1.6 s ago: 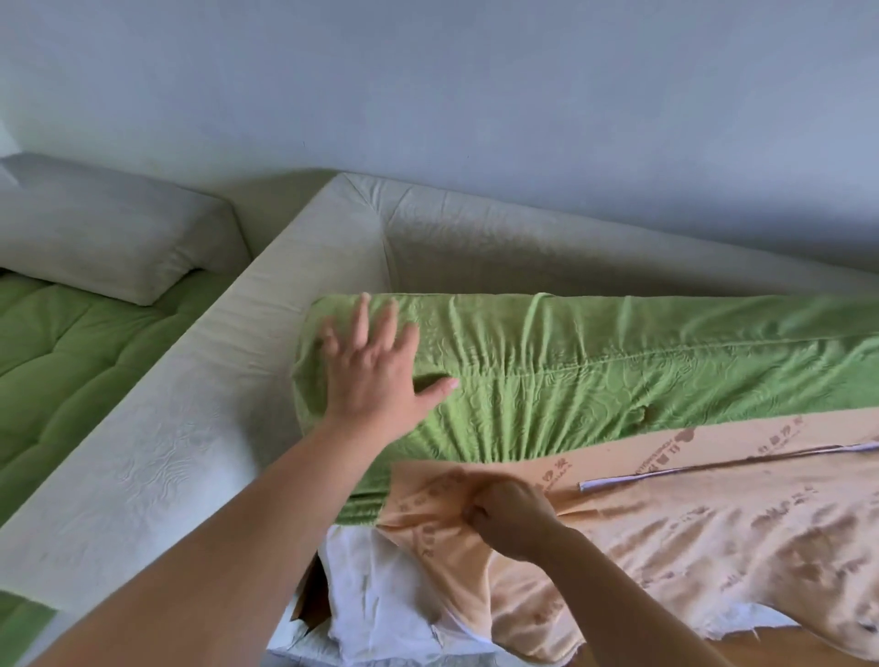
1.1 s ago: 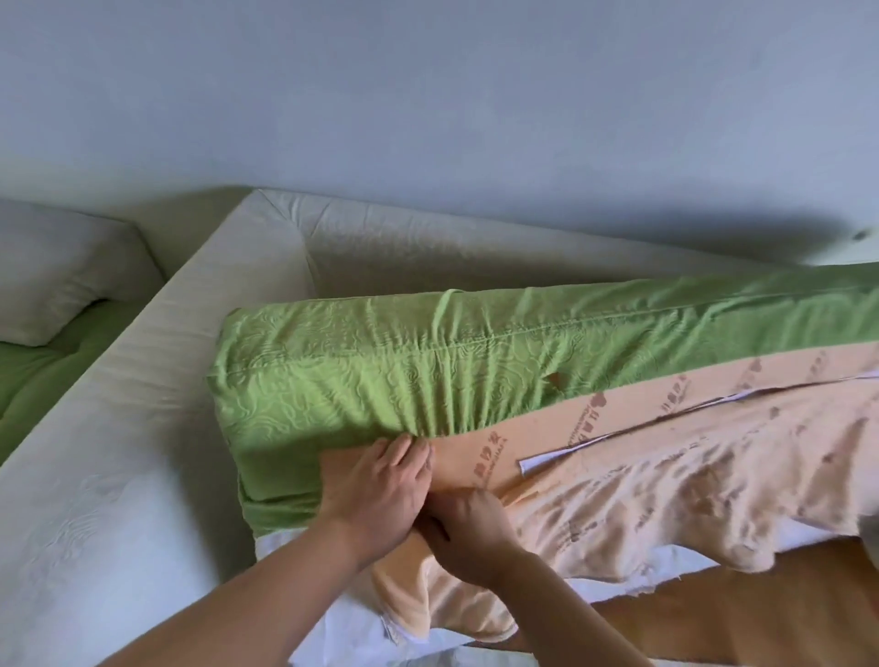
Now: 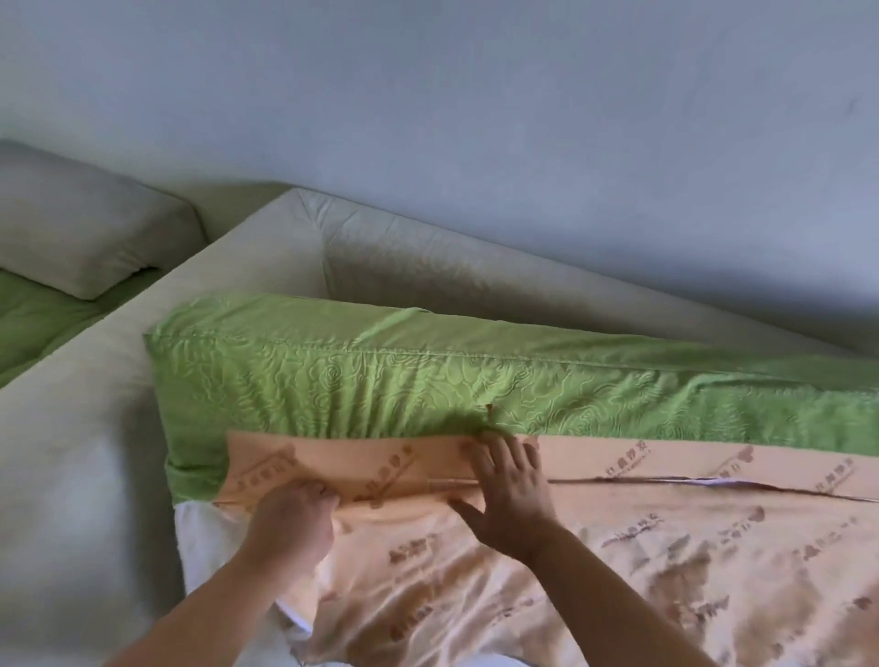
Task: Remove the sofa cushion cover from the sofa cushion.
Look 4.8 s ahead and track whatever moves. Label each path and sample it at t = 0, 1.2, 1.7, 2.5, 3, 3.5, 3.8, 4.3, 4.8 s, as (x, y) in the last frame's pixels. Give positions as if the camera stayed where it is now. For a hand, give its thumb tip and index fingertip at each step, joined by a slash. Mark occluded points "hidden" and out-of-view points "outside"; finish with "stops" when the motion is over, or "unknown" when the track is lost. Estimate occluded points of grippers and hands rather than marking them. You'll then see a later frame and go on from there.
green and peach cushion cover: (549, 454) (545, 429) (595, 440) (662, 438) (706, 476) (716, 470) (718, 489) (751, 462) (764, 484)
long white sofa cushion: (213, 550) (523, 649) (536, 652) (676, 640) (695, 660) outside outside (838, 650) (835, 666)
left hand: (302, 571)/(315, 539) (483, 474)/(486, 459) (529, 464)/(531, 442) (675, 501)/(662, 477) (666, 492)/(660, 478) (786, 536)/(781, 540) (766, 526)/(757, 520) (775, 499)/(758, 467) (869, 547)/(853, 564)
right hand: (453, 519)/(468, 457) (526, 445)/(540, 442) (538, 465)/(533, 457) (693, 477)/(678, 471) (757, 519)/(744, 499) (796, 504)/(774, 491) (796, 536)/(766, 518) outside (875, 592)/(865, 564)

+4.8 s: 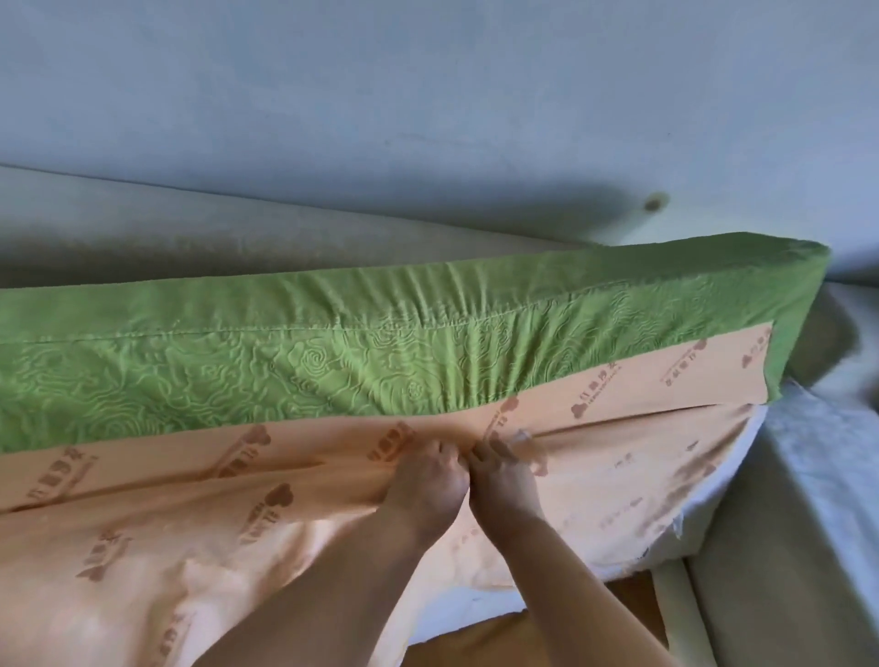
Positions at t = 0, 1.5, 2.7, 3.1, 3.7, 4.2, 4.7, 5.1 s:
green and peach cushion cover: (357, 433) (505, 390) (383, 370) (383, 370) (598, 387) (632, 410) (613, 489) (618, 507)
long white sofa cushion: (460, 605) (614, 568) (620, 588) (620, 588) (738, 504) (775, 521) (747, 622) (754, 665)
left hand: (439, 483)/(432, 505) (572, 471)/(592, 455) (621, 485)/(600, 461) (723, 486)/(688, 465) (741, 447)/(711, 428) (782, 421)/(760, 434) (741, 567)/(740, 553) (748, 592)/(750, 594)
right hand: (482, 519)/(468, 493) (614, 431)/(603, 423) (703, 484)/(693, 461) (774, 454)/(775, 430) (767, 395)/(753, 386) (805, 416)/(777, 424) (759, 522)/(748, 521) (740, 559)/(749, 534)

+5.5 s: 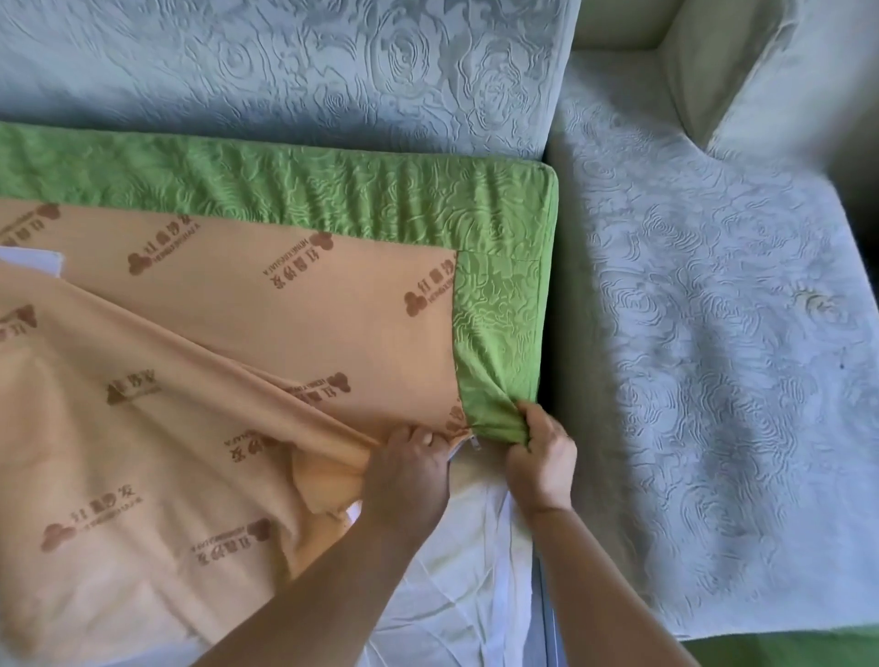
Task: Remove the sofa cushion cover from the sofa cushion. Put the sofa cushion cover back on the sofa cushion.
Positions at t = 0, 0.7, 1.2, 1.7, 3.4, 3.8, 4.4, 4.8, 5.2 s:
green and peach cushion cover: (247, 351) (241, 356) (213, 367) (91, 354) (19, 383) outside outside (153, 522) (456, 395)
long white sofa cushion: (453, 578) (445, 600) (407, 660) (407, 660) (45, 632) outside outside outside outside
left hand: (431, 481)/(434, 478) (428, 451)/(423, 419) (421, 542)/(413, 478) outside outside outside outside unknown
right hand: (516, 441)/(505, 410) (530, 444)/(518, 426) (480, 547)/(493, 497) outside unknown

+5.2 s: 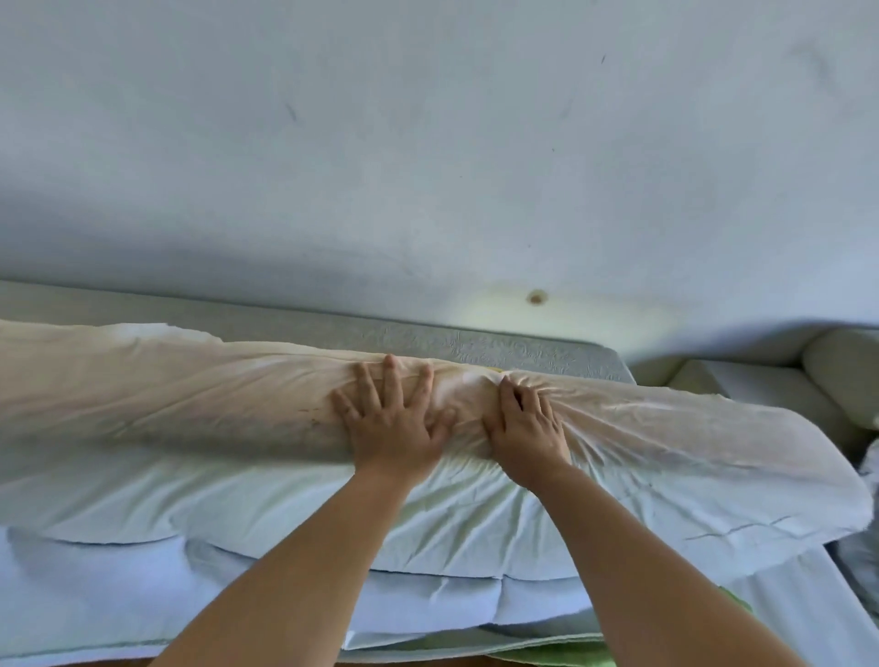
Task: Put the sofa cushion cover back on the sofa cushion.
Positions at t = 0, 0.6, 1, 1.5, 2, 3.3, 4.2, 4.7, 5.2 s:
green and peach cushion cover: (549, 652) (549, 652) (549, 652) (549, 652) (549, 652) (560, 564) (560, 525) (566, 535) (533, 530)
long white sofa cushion: (412, 481) (464, 451) (520, 469) (631, 483) (633, 476) (691, 453) (634, 444) (647, 431) (659, 437)
left hand: (453, 406)/(424, 356) (466, 373)/(442, 336) (695, 457)/(658, 398) (768, 493)/(774, 422) (776, 489)/(739, 439) (854, 511)/(760, 459) (791, 443)/(783, 438) (785, 431)/(782, 430) (736, 422)/(745, 427)
right hand: (483, 407)/(503, 369) (522, 428)/(544, 371) (676, 476)/(664, 418) (792, 512)/(783, 474) (748, 552)/(749, 509) (821, 457)/(855, 471) (799, 459)/(839, 473) (780, 448)/(815, 467) (725, 401)/(757, 404)

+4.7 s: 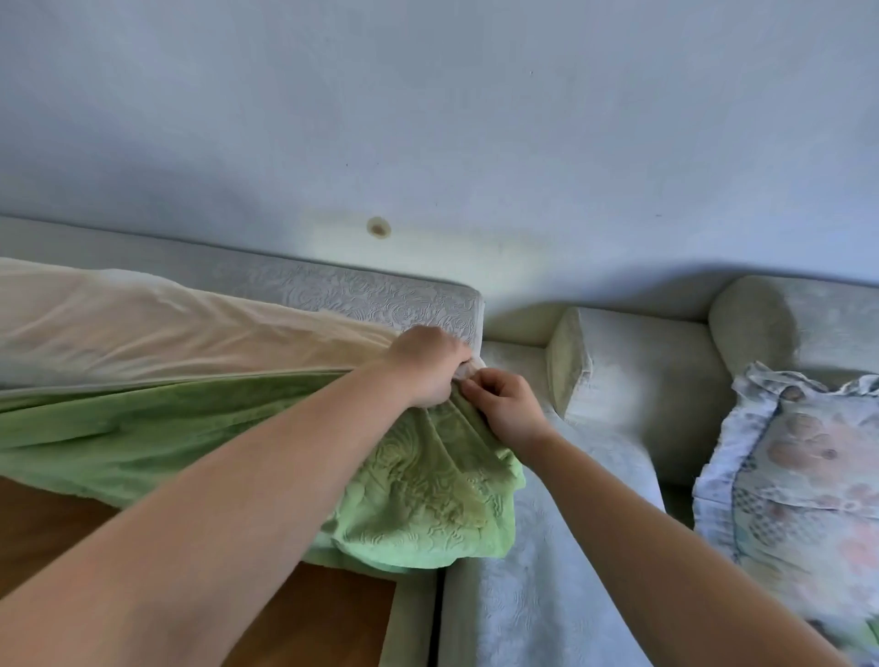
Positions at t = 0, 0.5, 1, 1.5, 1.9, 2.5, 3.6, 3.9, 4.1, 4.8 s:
green and peach cushion cover: (398, 474) (369, 459) (349, 461) (352, 462) (287, 476) (274, 471) (238, 448) (235, 443) (261, 445) (236, 447)
long white sofa cushion: (172, 337) (186, 345) (141, 340) (49, 340) outside outside outside outside outside outside
left hand: (444, 362)/(460, 363) (396, 349)/(418, 357) (396, 339)/(383, 355) (377, 331)/(368, 341) (195, 413)/(179, 429) (216, 333)/(221, 345) (13, 329)/outside (38, 271)/(36, 289) (114, 308)/(102, 329) (82, 314)/(75, 324)
right hand: (458, 383)/(474, 406) (405, 328)/(426, 331) (402, 324)/(418, 332) (384, 334)/(397, 351) (354, 346)/(368, 357) (288, 363)/(316, 379) (270, 332)/(287, 347) (267, 346)/(287, 359) (269, 338)/(292, 354) (163, 316)/(163, 338)

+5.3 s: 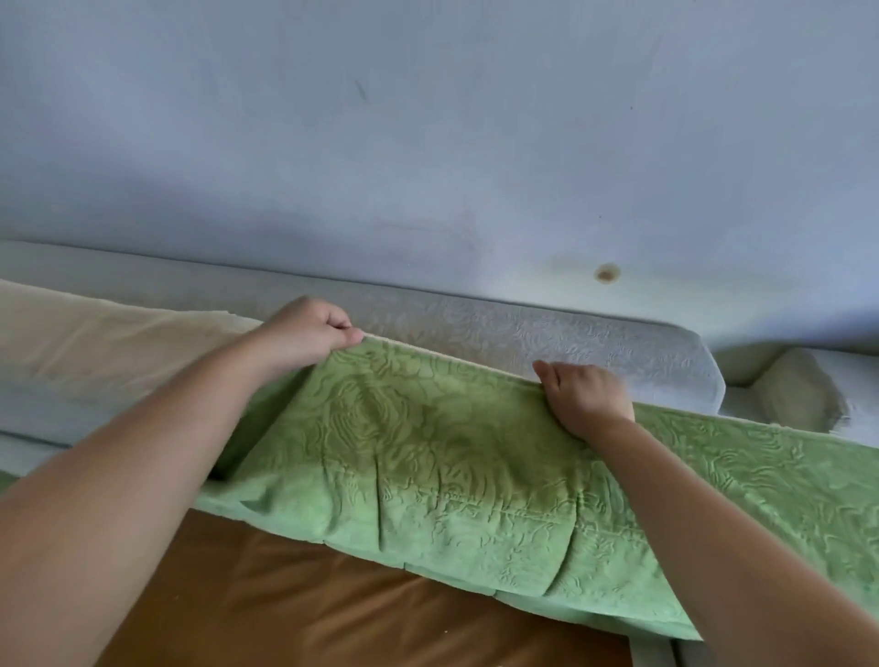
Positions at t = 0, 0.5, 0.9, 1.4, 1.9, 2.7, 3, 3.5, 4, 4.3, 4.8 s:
green and peach cushion cover: (467, 474) (447, 460) (396, 454) (352, 447) (352, 439) (311, 437) (236, 443) (188, 415) (222, 406) (241, 415) (177, 403)
long white sofa cushion: (96, 358) (152, 357) (102, 355) (11, 337) (44, 329) outside outside outside outside outside outside
left hand: (364, 331)/(350, 348) (390, 341)/(382, 350) (366, 347)/(353, 364) (260, 314)/(229, 333) (292, 321)/(285, 336) (164, 343)/(165, 361) (143, 325)/(136, 338) (156, 281)/(152, 292) (197, 319)/(170, 330) (200, 317)/(182, 328) (111, 309)/(119, 323)
right hand: (538, 357)/(548, 386) (444, 334)/(462, 352) (411, 339)/(423, 348) (406, 339)/(418, 351) (342, 330)/(367, 349) (346, 327)/(356, 339) (238, 327)/(260, 332) (229, 315)/(247, 327) (234, 288)/(249, 307) (258, 321)/(264, 331) (199, 302)/(214, 312)

